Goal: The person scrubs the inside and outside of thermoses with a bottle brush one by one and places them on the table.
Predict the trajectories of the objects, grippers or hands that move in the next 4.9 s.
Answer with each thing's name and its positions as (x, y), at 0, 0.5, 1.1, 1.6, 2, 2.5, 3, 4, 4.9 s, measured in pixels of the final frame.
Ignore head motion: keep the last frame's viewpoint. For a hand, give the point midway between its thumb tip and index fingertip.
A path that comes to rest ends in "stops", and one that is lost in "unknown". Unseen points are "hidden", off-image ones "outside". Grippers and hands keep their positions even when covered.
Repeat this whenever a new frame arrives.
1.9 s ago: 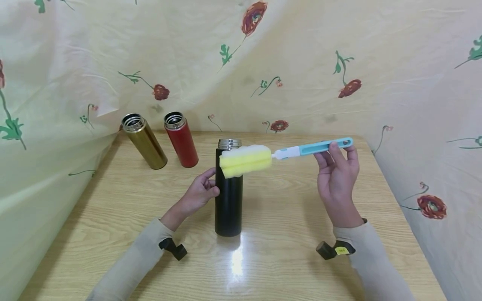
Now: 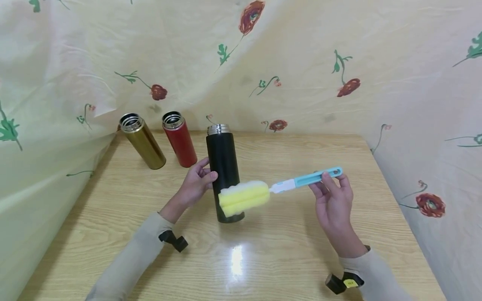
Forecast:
black thermos: (224, 174) (224, 163) (223, 160) (225, 163) (224, 164) (224, 166) (224, 165) (225, 166) (221, 160)
yellow sponge bottle brush with blue handle: (282, 186) (281, 207) (274, 211) (263, 211) (269, 212) (263, 211) (274, 212) (269, 214) (285, 206)
left hand: (227, 162) (227, 152) (224, 149) (226, 153) stops
right hand: (335, 172) (336, 187) (328, 196) (315, 194) (322, 195) (315, 195) (329, 195) (323, 198) (338, 194)

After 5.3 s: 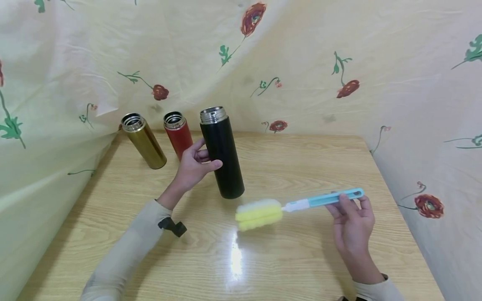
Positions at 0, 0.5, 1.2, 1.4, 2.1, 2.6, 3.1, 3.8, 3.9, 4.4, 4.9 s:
black thermos: (223, 154) (223, 148) (227, 140) stops
yellow sponge bottle brush with blue handle: (299, 205) (307, 201) (321, 203) (324, 199) (339, 180) (345, 179) (353, 177) (357, 180) (358, 180) (360, 182) (354, 183)
left hand: (227, 149) (229, 146) (233, 139) stops
right hand: (353, 192) (365, 191) (377, 191) (380, 193) (391, 197) (393, 198) (397, 200) (398, 201) (398, 201) (397, 203) (386, 201)

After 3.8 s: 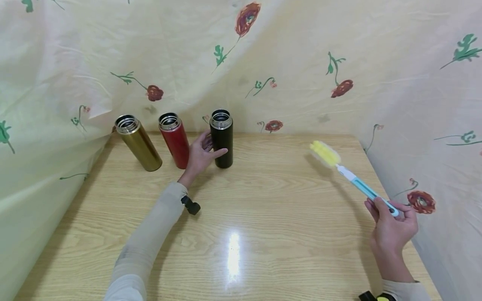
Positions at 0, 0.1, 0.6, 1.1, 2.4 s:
yellow sponge bottle brush with blue handle: (352, 178) (353, 178) (355, 180) (349, 181) (330, 186)
left hand: (228, 139) (228, 139) (229, 139) (229, 139) (220, 156)
right hand: (392, 198) (392, 198) (391, 200) (381, 198) (347, 211)

